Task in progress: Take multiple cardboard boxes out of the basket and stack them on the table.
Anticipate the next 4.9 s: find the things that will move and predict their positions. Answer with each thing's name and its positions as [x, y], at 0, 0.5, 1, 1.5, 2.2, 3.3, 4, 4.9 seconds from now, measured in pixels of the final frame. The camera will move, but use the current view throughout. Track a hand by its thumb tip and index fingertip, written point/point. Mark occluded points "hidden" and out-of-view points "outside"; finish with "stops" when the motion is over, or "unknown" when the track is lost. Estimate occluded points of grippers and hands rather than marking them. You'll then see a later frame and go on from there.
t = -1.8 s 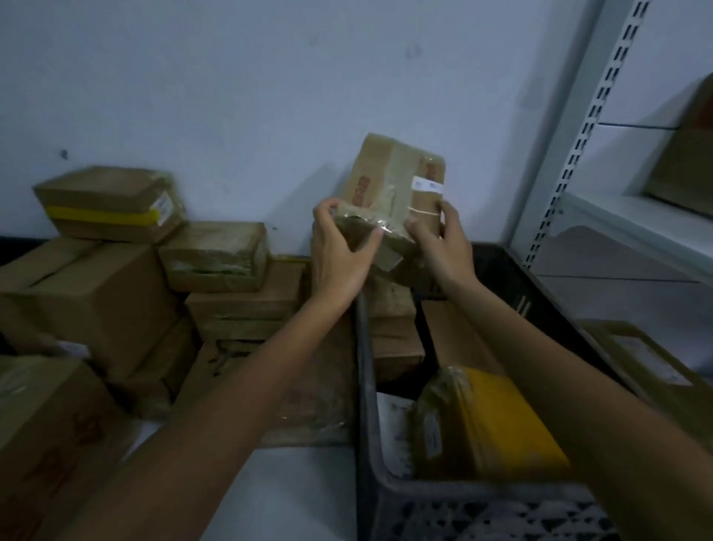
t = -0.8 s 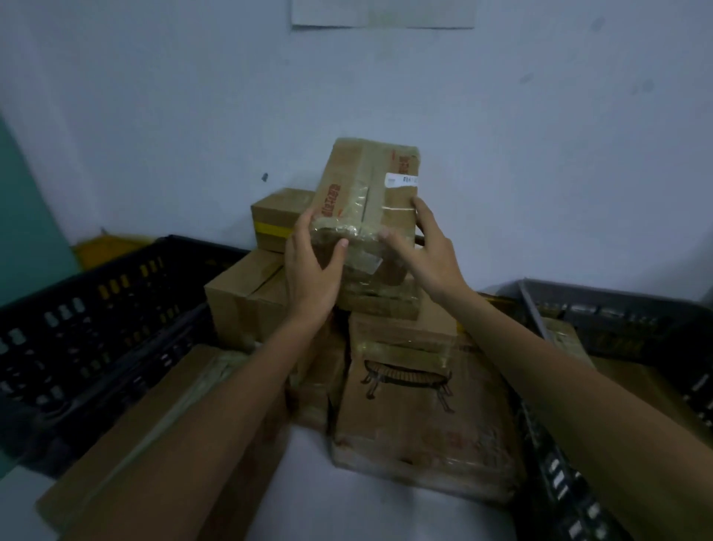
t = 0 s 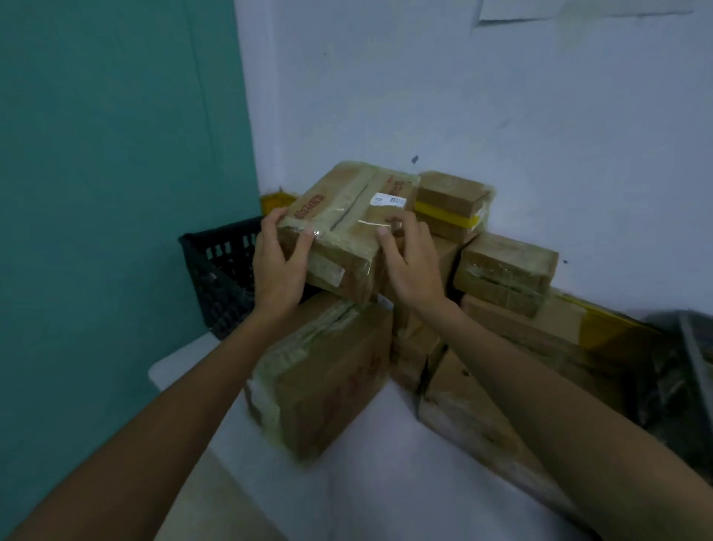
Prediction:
taped cardboard box with small red print: [348, 229] [312, 320] stops
yellow tape-wrapped box: outside outside outside outside outside [520, 362] stops
left hand: [306, 225]/[288, 207] [272, 359]/[260, 328] [364, 312]/[361, 284] outside outside [509, 325]/[497, 301] [636, 363]/[622, 326] outside/[709, 394]
right hand: [381, 227]/[381, 219] [329, 337]/[351, 315] [405, 309]/[425, 284] outside outside [566, 332]/[589, 322] outside outside

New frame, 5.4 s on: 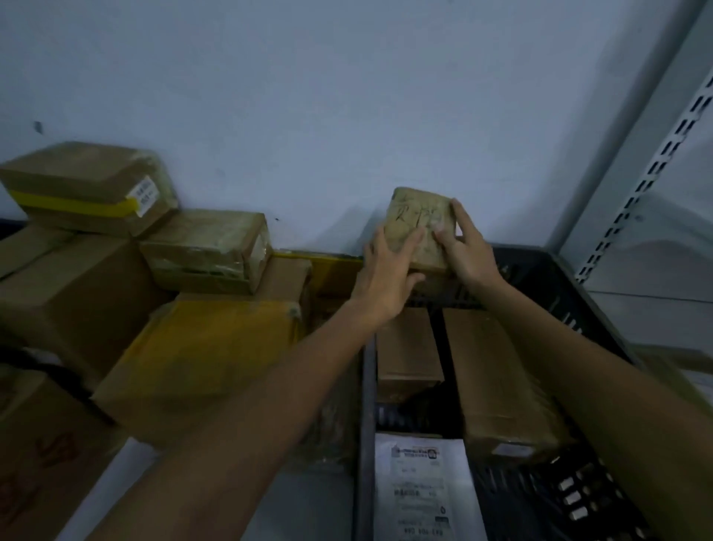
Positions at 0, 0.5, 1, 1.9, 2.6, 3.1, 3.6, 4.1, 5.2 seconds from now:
small taped box with handwriting: [420, 229] [285, 235] [285, 258] [288, 266] stops
small plain cardboard box: [407, 351] [407, 351] [407, 351] [407, 351] [413, 345] [443, 252] [273, 212] [205, 213] [183, 202]
left hand: [422, 268]/[419, 223] [289, 267]/[279, 230] [271, 274]/[269, 247] [470, 319]/[449, 287] [428, 361]/[397, 339] [467, 266]/[428, 227] [250, 232]/[221, 193] [153, 219]/[145, 192] [455, 294]/[454, 258]
right hand: [437, 222]/[455, 198] [300, 222]/[315, 201] [293, 240]/[317, 223] [443, 297]/[460, 264] [408, 335]/[415, 328] [462, 223]/[473, 219] [272, 190]/[307, 154] [188, 186]/[203, 169] [456, 269]/[478, 228]

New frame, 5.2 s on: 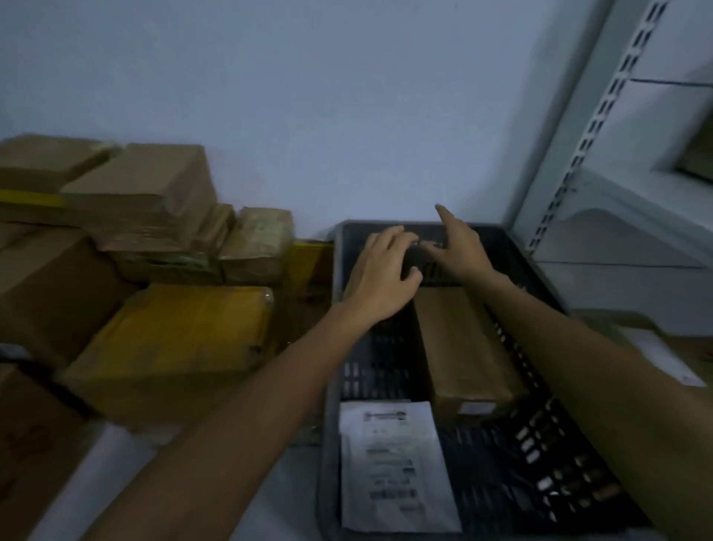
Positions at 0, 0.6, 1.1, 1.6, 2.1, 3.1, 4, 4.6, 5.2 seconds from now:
long cardboard box with white label: [466, 351] [467, 346] [458, 344] [479, 252] [264, 168] [250, 240] stops
white mailer package: [396, 465] [396, 465] [396, 465] [396, 465] [396, 465] [396, 465] [411, 422] [439, 272] [437, 288]
left hand: [415, 264]/[414, 232] [466, 361]/[427, 327] [434, 354]/[408, 324] [444, 236]/[413, 220] [210, 130]/[211, 114] [349, 252]/[351, 212] [420, 349]/[400, 288] [389, 288]/[375, 241] [401, 303]/[386, 258]
right hand: [418, 245]/[437, 206] [448, 325]/[469, 312] [441, 325]/[479, 304] [462, 207]/[489, 192] [301, 117]/[331, 97] [363, 212]/[391, 169] [416, 374]/[412, 369] [460, 252]/[465, 224] [440, 285]/[452, 263]

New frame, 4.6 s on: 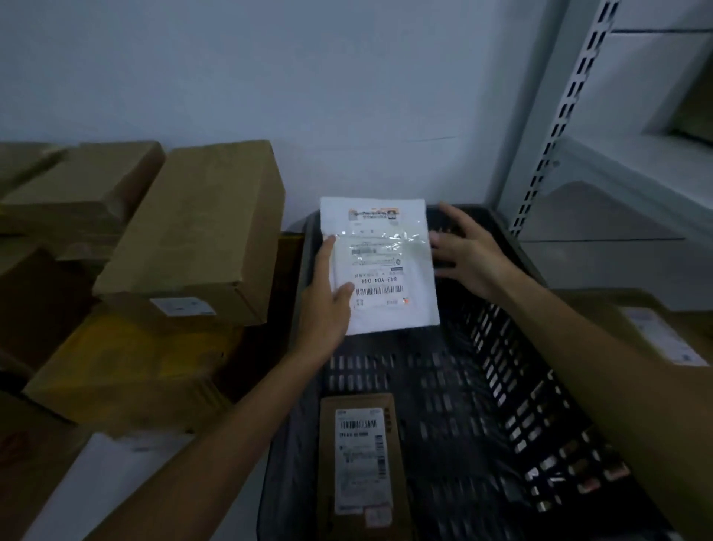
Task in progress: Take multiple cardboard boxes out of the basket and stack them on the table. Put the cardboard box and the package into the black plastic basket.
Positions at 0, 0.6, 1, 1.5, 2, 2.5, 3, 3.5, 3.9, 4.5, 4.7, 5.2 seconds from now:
white mailer package: [379, 265] [387, 281] [429, 350] [441, 430] [452, 463] [449, 477] [449, 477] hidden hidden hidden hidden hidden
left hand: [349, 281]/[331, 232] [366, 296]/[349, 248] [375, 345]/[360, 306] [373, 352]/[362, 322] [375, 345]/[364, 311] [372, 302]/[378, 283] [129, 258]/[119, 210] outside outside outside outside outside
right hand: [425, 238]/[432, 207] [412, 273]/[427, 248] [454, 329]/[446, 314] [451, 395]/[448, 351] [440, 446]/[413, 393] [422, 390]/[412, 363] [236, 251]/[222, 182] outside outside outside outside outside

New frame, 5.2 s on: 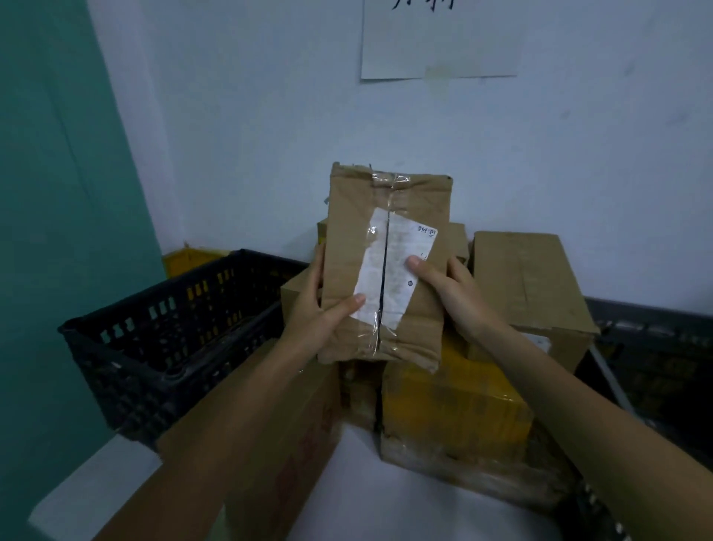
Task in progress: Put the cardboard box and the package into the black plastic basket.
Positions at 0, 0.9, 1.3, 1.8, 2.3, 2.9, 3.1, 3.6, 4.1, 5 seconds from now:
taped cardboard box with small red print: [387, 268] [320, 265] [229, 248] [226, 270] [242, 311] [243, 327] [246, 333] [206, 335] stops
large cardboard box with red Chinese characters: [273, 446] [273, 446] [273, 446] [273, 446] [273, 446] [273, 446] [273, 446] [273, 446] [273, 446] [258, 439]
left hand: [369, 295]/[331, 241] [280, 266]/[266, 243] [157, 240]/[180, 237] [166, 313]/[165, 291] [176, 300]/[175, 278] [183, 312]/[196, 291] [176, 311]/[196, 293] [196, 314]/[210, 292] [208, 420]/[226, 398] [211, 369]/[209, 352]
right hand: [407, 261]/[411, 251] [330, 267]/[350, 236] [233, 248]/[258, 227] [225, 265]/[257, 248] [236, 296]/[272, 293] [240, 312]/[266, 312] [245, 320]/[273, 325] [217, 282]/[239, 258] [262, 396]/[279, 373] [244, 461]/[258, 365]

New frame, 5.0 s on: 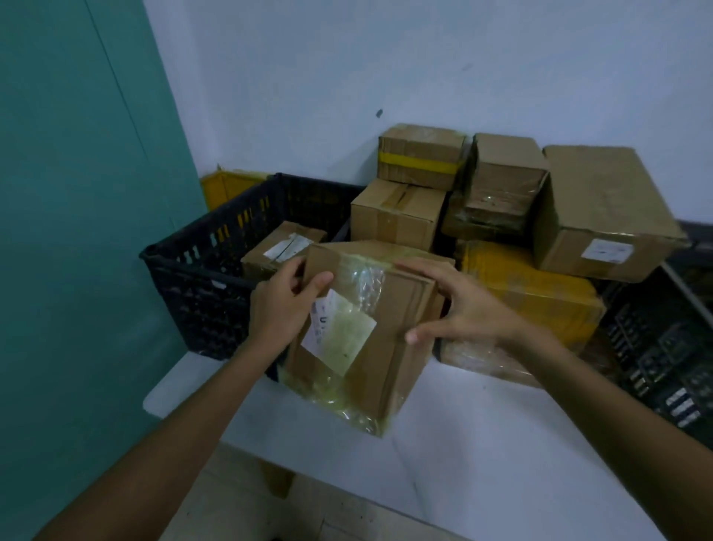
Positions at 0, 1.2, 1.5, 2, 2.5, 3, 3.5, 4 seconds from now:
large cardboard box with red Chinese characters: [362, 335] [414, 312] [433, 305] [399, 254] [395, 176] [340, 90] [289, 162] [304, 224]
left hand: [326, 269]/[315, 257] [345, 289]/[337, 263] [364, 281]/[316, 246] [373, 231]/[327, 210] [346, 232]/[300, 142] [271, 107]/[255, 58] [233, 143]/[232, 113] [272, 211]/[269, 189]
right hand: [398, 338]/[391, 260] [461, 177]/[475, 224] [502, 171]/[517, 223] [419, 186]/[466, 149] [428, 108]/[444, 88] [381, 32]/outside [319, 95]/[348, 86] [330, 178]/[333, 189]

